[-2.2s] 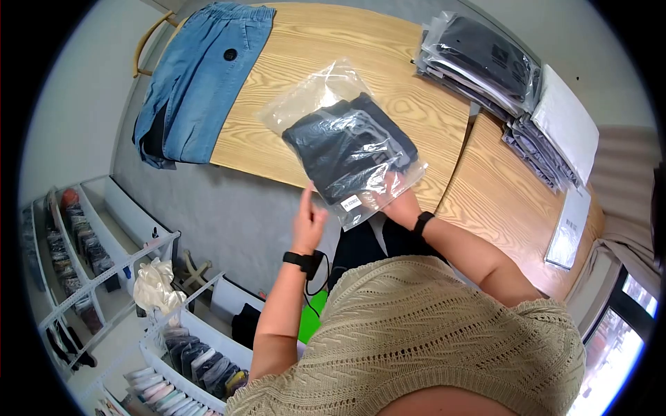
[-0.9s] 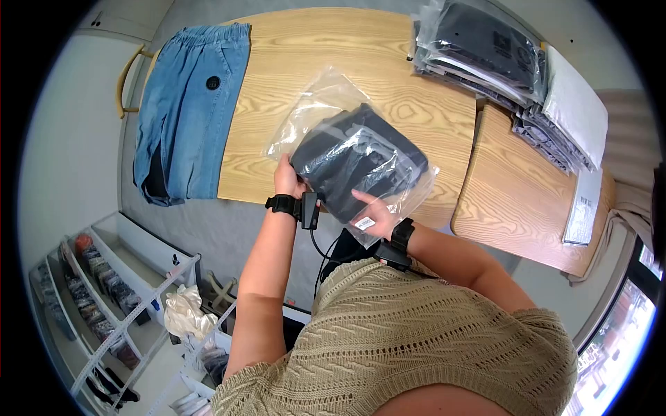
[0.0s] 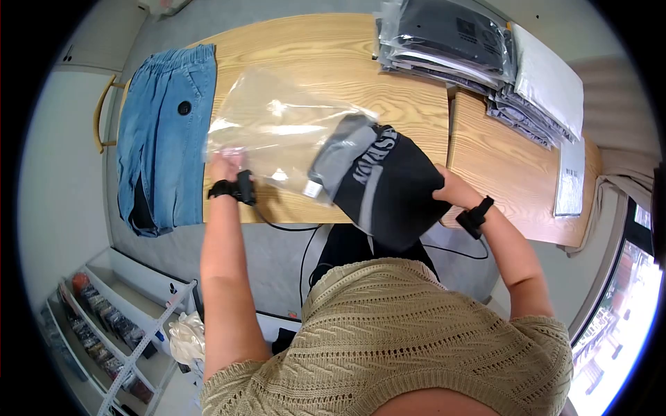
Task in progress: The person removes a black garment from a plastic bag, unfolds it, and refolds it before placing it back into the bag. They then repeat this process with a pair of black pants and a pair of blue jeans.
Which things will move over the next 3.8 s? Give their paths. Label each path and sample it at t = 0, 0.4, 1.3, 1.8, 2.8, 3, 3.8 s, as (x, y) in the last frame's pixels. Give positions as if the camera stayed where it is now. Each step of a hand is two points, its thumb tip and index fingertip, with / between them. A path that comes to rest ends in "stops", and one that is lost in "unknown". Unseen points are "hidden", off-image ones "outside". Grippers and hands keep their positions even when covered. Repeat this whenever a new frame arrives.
black pants with gray waistband: (383, 182) (455, 183) (457, 183) (479, 169) (452, 160) (448, 158) (462, 169)
clear plastic zip bag: (286, 135) (252, 140) (258, 139) stops
left hand: (218, 149)/(226, 143) (174, 132)/(156, 144) (427, 159)/(412, 144) (461, 250)/(461, 238) (471, 195)/(468, 170) (465, 181)/(457, 170) (373, 169)/(358, 164)
right hand: (435, 192)/(426, 171) (498, 172)/(502, 159) (483, 206)/(487, 199) (477, 129)/(474, 110) (498, 174)/(479, 172) (474, 181)/(472, 170) (523, 201)/(529, 189)

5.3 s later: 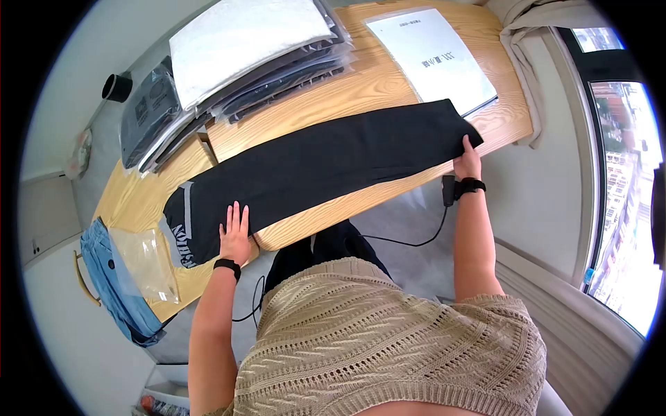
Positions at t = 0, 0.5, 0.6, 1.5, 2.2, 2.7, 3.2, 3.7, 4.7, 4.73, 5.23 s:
black pants with gray waistband: (317, 162) (318, 162) (316, 162) (280, 176) (280, 175) (299, 166) (296, 169) (253, 195) stops
right hand: (465, 133)/(458, 130) (465, 129)/(453, 124) (462, 126)/(452, 124) (338, 185)/(319, 166) (378, 162)/(387, 148) (427, 138)/(413, 136) (377, 150)/(378, 149) (329, 187)/(311, 165) (334, 187)/(313, 165) stops

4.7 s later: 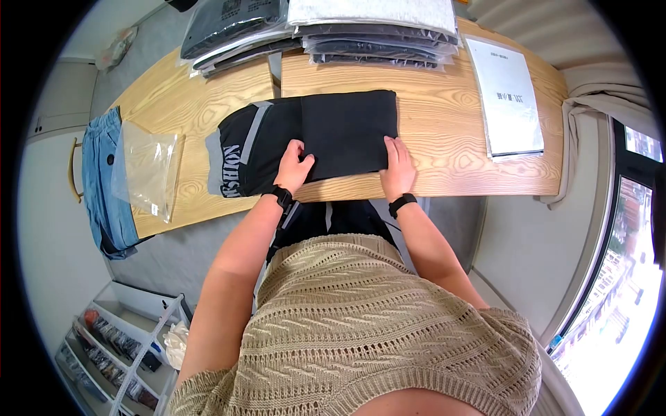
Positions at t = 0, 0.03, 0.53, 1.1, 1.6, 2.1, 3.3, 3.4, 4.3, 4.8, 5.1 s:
black pants with gray waistband: (304, 136) (304, 136) (304, 137) (299, 142) (290, 143) (358, 129) (354, 131) (355, 131) (351, 128) (356, 127) (356, 124)
left hand: (311, 152)/(304, 147) (311, 152)/(304, 147) (312, 155)/(304, 146) (229, 167)/(205, 163) (204, 164)/(208, 155) (394, 152)/(400, 141) (338, 166)/(340, 134) (332, 166)/(336, 137) (324, 166)/(331, 138) (327, 169)/(357, 147) (331, 171)/(363, 152)
right hand: (390, 163)/(384, 135) (390, 163)/(384, 135) (391, 167)/(383, 139) (317, 162)/(313, 138) (317, 161)/(313, 139) (324, 150)/(332, 128) (400, 146)/(395, 124) (407, 144)/(400, 127) (397, 139)/(383, 129) (423, 157)/(426, 141) (380, 153)/(372, 151)

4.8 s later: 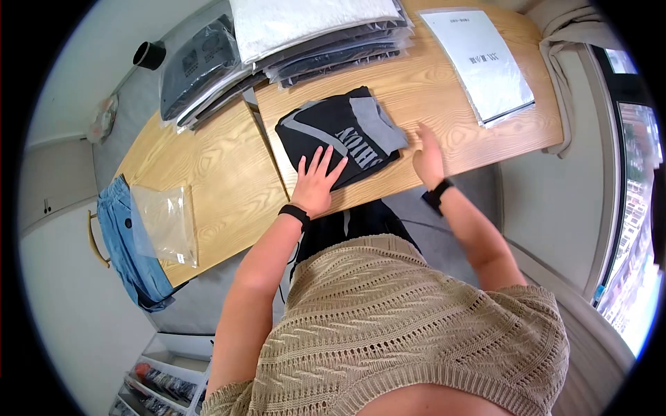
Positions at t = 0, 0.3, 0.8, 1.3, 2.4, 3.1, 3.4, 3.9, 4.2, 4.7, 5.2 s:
black pants with gray waistband: (338, 137) (338, 135) (329, 134) (254, 170) (209, 247) (215, 246) (210, 245) (199, 241) (203, 240) (193, 238) (191, 235)
clear plastic zip bag: (163, 224) (163, 224) (163, 224) (156, 232) (153, 232) (150, 235) (151, 235) (156, 228) stops
left hand: (324, 183)/(345, 156) (327, 184)/(352, 158) (331, 198)/(347, 163) (190, 247)/(169, 243) (170, 249)/(168, 242) (161, 238)/(162, 235) (179, 254)/(173, 244) (189, 265)/(178, 251) (191, 268)/(173, 263) (195, 272)/(182, 257) (194, 272)/(181, 258)
right hand: (412, 145)/(410, 129) (367, 155)/(360, 155) (350, 145)/(347, 142) (289, 163)/(283, 161) (200, 240)/(193, 225) (199, 237)/(194, 230) (196, 236)/(193, 232) (187, 231)/(190, 220) (207, 241)/(213, 220) (193, 230)/(191, 222) (190, 221)/(198, 199)

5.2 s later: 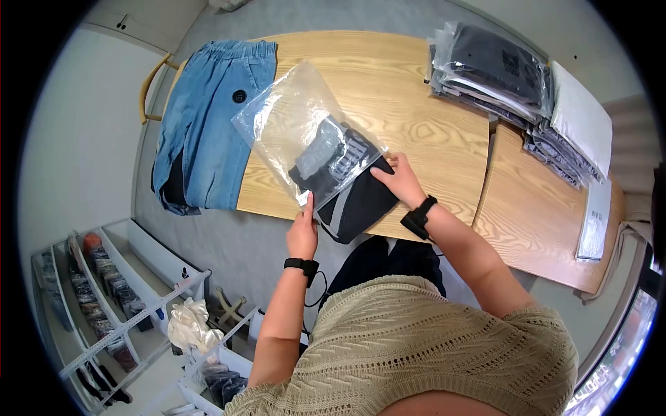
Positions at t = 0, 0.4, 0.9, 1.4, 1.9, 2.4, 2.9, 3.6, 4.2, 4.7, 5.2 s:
black pants with gray waistband: (344, 179) (340, 185) (331, 172) (342, 173) (360, 168) (355, 159) (354, 150) (333, 140) (359, 162) (401, 150) (404, 160)
clear plastic zip bag: (308, 135) (306, 138) (303, 137) (319, 134) (339, 132) (334, 131) (330, 125) (323, 136) (354, 148) (412, 159) (407, 169)
left hand: (310, 219)/(311, 192) (306, 219)/(311, 193) (302, 220)/(300, 193) (313, 222)/(313, 192) (330, 221)/(333, 190) (335, 215)/(318, 188) (339, 214)/(323, 185) (350, 216)/(339, 184) (349, 234)/(345, 203) (392, 256)/(402, 224) (354, 155)/(357, 166)
right hand: (374, 168)/(391, 154) (369, 188)/(363, 170) (375, 135)/(377, 142) (379, 172)/(377, 163) (393, 180)/(391, 167) (391, 179)/(406, 165) (352, 190)/(339, 174) (367, 143)/(377, 124) (385, 169)/(384, 159) (413, 176)/(411, 173) (410, 187)/(403, 186)

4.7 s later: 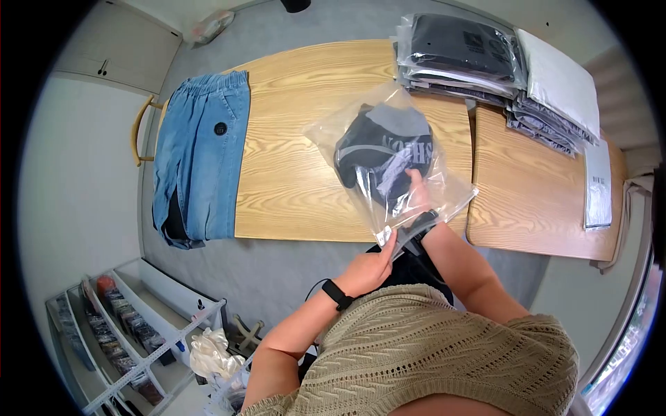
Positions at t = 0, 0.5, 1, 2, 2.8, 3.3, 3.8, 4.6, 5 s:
black pants with gray waistband: (385, 153) (386, 163) (380, 157) (363, 163) (366, 159) (359, 152) (358, 155) (396, 191) (395, 189)
clear plastic zip bag: (389, 161) (389, 171) (390, 177) (389, 186) (387, 184) (373, 183) (375, 188) (401, 181) (398, 168)
left hand: (385, 261)/(391, 228) (333, 168)/(340, 178) (366, 214)/(364, 228) (365, 218)/(368, 237) (364, 228)/(366, 244) (343, 229)/(344, 237) (341, 217)/(344, 231) (316, 188)/(319, 201) (336, 184)/(323, 156)
right hand: (399, 177)/(397, 175) (393, 189)/(388, 190) (375, 197)/(367, 207) (391, 186)/(398, 180) (370, 200)/(369, 169) (377, 230)/(365, 207) (433, 202)/(432, 205) (518, 156)/(501, 151) (451, 165)/(440, 155)

